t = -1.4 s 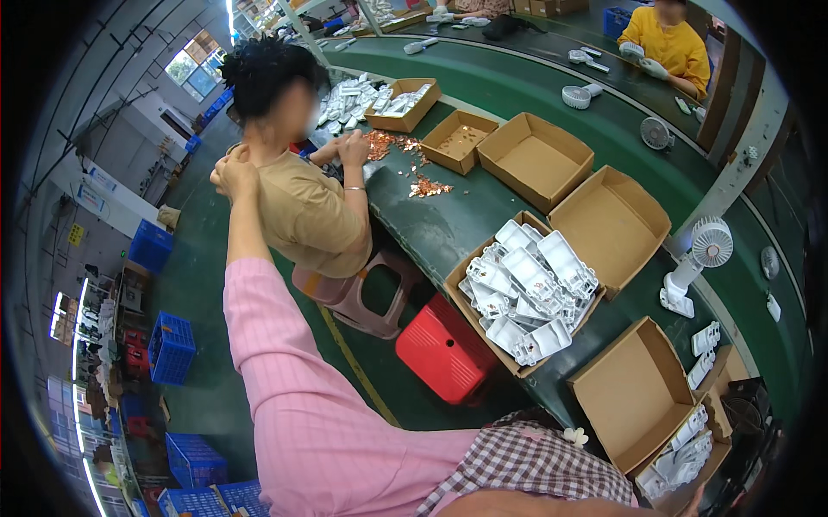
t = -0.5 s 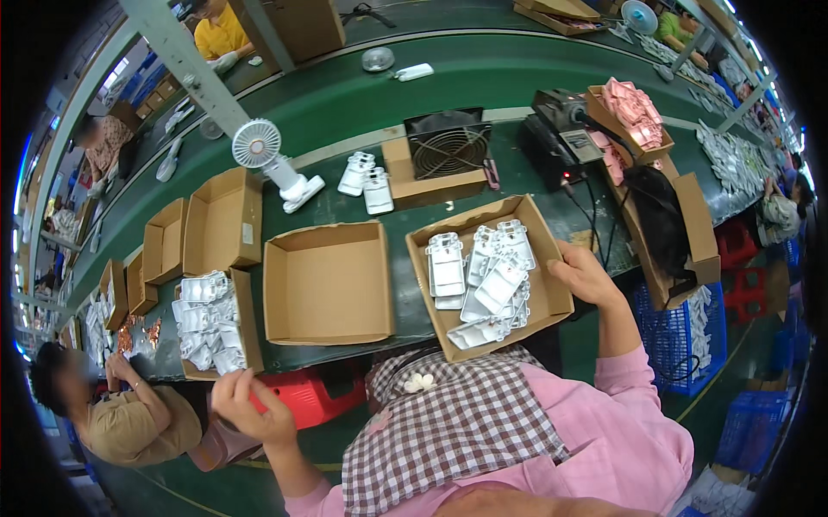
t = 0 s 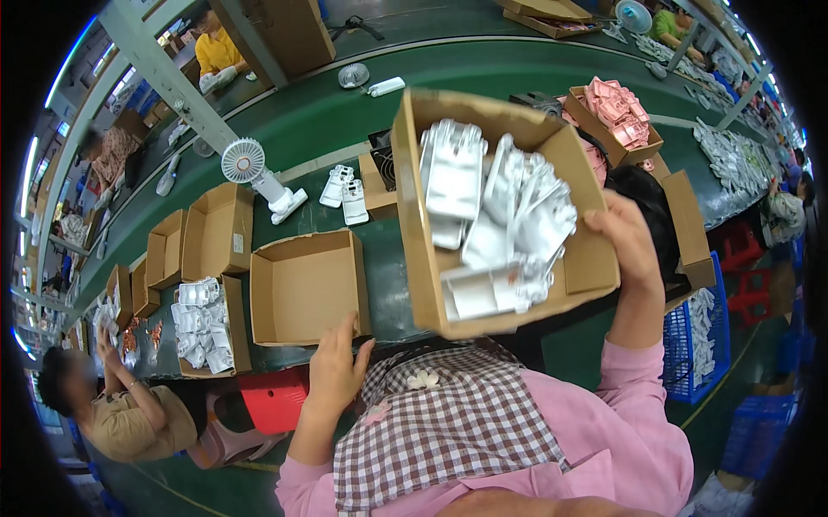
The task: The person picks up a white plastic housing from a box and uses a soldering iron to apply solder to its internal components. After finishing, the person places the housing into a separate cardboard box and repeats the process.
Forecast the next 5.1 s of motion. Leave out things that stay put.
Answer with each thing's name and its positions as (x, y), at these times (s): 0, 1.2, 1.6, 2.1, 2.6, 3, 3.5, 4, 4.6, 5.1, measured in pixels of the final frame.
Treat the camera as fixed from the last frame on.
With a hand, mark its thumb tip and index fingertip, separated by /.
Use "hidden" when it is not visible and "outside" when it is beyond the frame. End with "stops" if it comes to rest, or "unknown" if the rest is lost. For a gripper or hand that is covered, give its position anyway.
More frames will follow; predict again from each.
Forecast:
cardboard box partly filled with white housings: (502, 215) (429, 80) (322, 103) stops
shallow cardboard tray: (308, 288) (311, 292) (320, 281) (321, 285) (392, 303) (424, 290) (431, 288) (417, 278) (412, 275) (407, 270)
cardboard box heaped with white housings: (210, 327) (210, 327) (210, 327) (210, 327) (218, 335) (254, 331) (294, 291) (293, 275) (287, 267) (287, 267)
left hand: (370, 347)/(353, 317) (270, 310)/(246, 283) (273, 313)/(265, 313) (168, 345)/(166, 351) (193, 371)/(196, 367) (235, 387)/(237, 381) (258, 347)/(261, 341) (240, 306)/(240, 305) (268, 273)/(263, 256) (279, 284)/(272, 265)
right hand: (592, 217)/(573, 204) (463, 51)/(466, 55) (301, 272)/(277, 247) (378, 299)/(389, 296) (456, 307)/(474, 317) (491, 300)/(501, 311) (499, 301)/(508, 312) (486, 295)/(499, 308) (482, 293)/(495, 306) (477, 292)/(493, 304)

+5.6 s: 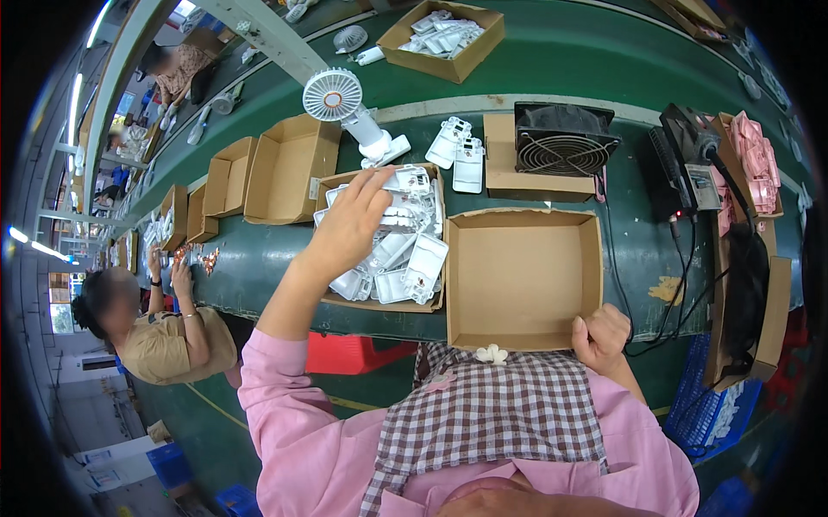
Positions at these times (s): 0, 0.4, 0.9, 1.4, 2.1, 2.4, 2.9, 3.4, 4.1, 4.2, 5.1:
shallow cardboard tray: (524, 279) (523, 278) (525, 279) (515, 276) (546, 280) stops
stack of white plastic housings: (395, 207) (401, 205) (415, 231) (397, 226) (457, 245) (459, 226) (483, 224) (498, 216) (503, 212) stops
black soldering iron: (723, 171) (723, 171) (723, 171) (723, 171) (723, 171) (726, 178) (733, 226) (631, 280) (605, 273) (602, 271) (601, 267)
left hand: (373, 216)/(385, 202) (381, 220)/(389, 177) (426, 253)/(396, 223) (396, 241)/(376, 200) (473, 275)/(468, 228) (484, 253)/(452, 205) (507, 243)/(477, 200) (523, 234)/(491, 194) (527, 227)/(490, 187) stops
right hand: (581, 316)/(591, 334) (580, 316)/(589, 332) (580, 316)/(591, 333) (570, 314)/(580, 330) (675, 272)/(688, 254) (714, 185)/(724, 177) (728, 204)/(727, 214) (627, 270)/(634, 268) (593, 261)/(603, 263) (593, 258)/(601, 263) (596, 253)/(603, 261)

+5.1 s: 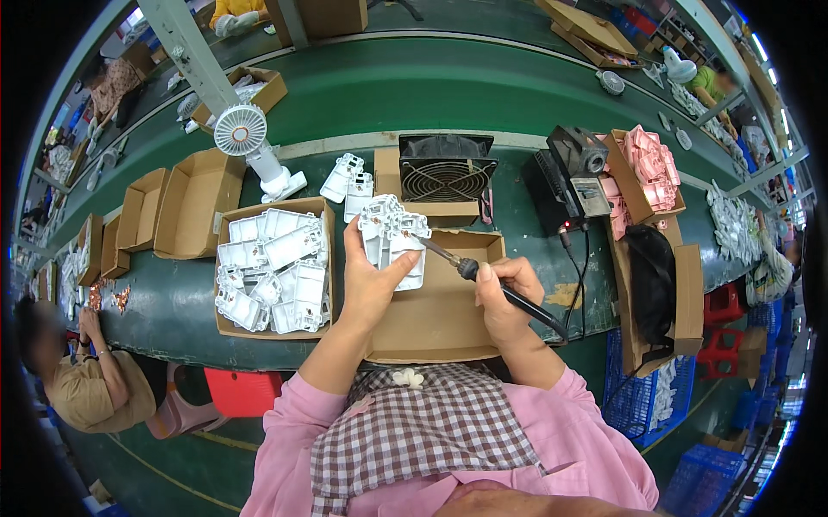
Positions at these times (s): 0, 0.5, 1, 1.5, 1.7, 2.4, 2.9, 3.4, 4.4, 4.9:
black soldering iron: (486, 279) (484, 280) (482, 281) (496, 286) (500, 290) (482, 286) (478, 285) (477, 285) (478, 284) (495, 284)
left hand: (414, 253)/(373, 216) (418, 256)/(374, 217) (418, 258)/(376, 217) (418, 261)/(378, 218) (417, 261)/(380, 218) (400, 250)/(374, 218) (401, 252)/(374, 220) (401, 251)/(375, 219) (405, 255)/(385, 224) (400, 243)/(405, 229)
right hand: (481, 268)/(489, 275) (474, 273)/(486, 275) (473, 273)/(484, 276) (488, 280)/(498, 279) (497, 286)/(507, 278) (472, 280)/(485, 281) (468, 278)/(480, 280) (468, 278)/(480, 280) (468, 278)/(479, 279) (494, 277)/(499, 274)

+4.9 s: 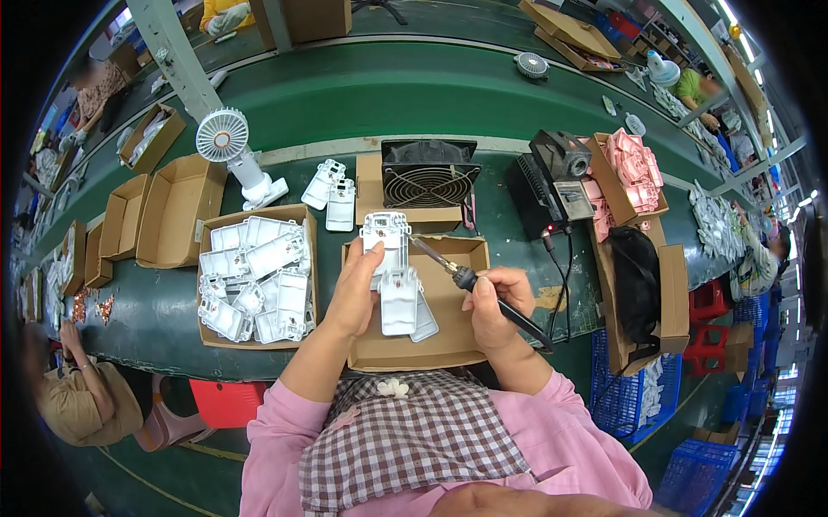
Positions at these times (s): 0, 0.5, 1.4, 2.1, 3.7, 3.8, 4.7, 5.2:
black soldering iron: (480, 290) (467, 288) (469, 286) (463, 286) (468, 295) stops
left hand: (383, 249)/(388, 236) (386, 252)/(382, 240) (388, 254)/(382, 241) (392, 257)/(386, 244) (386, 257)/(387, 246) (386, 257)/(387, 246) (387, 262)/(388, 247) (391, 265)/(391, 249)
right hand: (479, 282)/(484, 279) (459, 279)/(466, 282) (461, 277)/(467, 280) (452, 279)/(461, 279) (462, 284)/(471, 288) stops

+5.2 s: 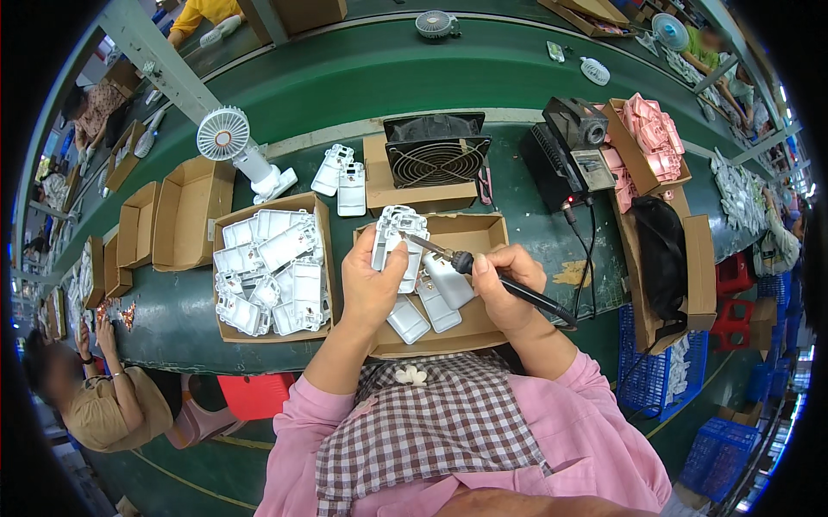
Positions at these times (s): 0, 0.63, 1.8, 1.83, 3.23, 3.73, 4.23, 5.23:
stack of white plastic housings: (399, 244) (396, 242) (396, 241) (396, 242) (402, 245) (401, 243) (399, 263) (399, 263)
black soldering iron: (483, 273) (485, 273) (480, 272) (480, 272) (480, 271) (487, 271) (470, 289) (351, 277)
left hand: (405, 248)/(404, 231) (400, 241)/(401, 229) (396, 237)/(403, 233) (396, 237)/(403, 233) (403, 243)/(410, 232) (405, 243)/(407, 233) (453, 311)/(475, 309) (357, 288)/(369, 274)
right hand: (473, 263)/(482, 267) (478, 264)/(487, 266) (472, 263)/(479, 267) (471, 263)/(479, 267) (470, 261)/(480, 264) (476, 262)/(485, 263) (442, 310)/(478, 279) (483, 196)/(480, 189)

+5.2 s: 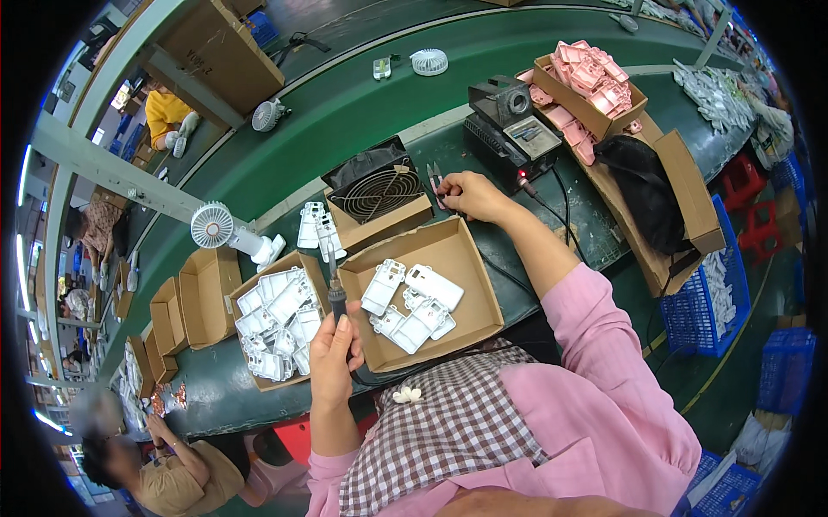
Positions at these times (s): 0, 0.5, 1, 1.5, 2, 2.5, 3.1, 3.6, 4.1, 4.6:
black soldering iron: (339, 310) (352, 312) (356, 320) (358, 324) stops
pink-handled snips: (439, 189) (463, 194) (495, 201) (407, 265) (404, 264) (403, 266) (402, 257) (400, 267) (401, 256) (398, 270)
left hand: (344, 318)/(355, 304) (356, 325)/(356, 314) (359, 329)/(358, 317) (362, 331)/(359, 319) stops
right hand: (446, 202)/(443, 197) (472, 210)/(477, 196) (490, 214)/(480, 198) (417, 270)/(413, 261) (413, 270)/(411, 262) (413, 273)/(412, 264) (416, 267)/(414, 257) (414, 276)/(410, 264) (420, 268)/(415, 256) (414, 280)/(408, 267)

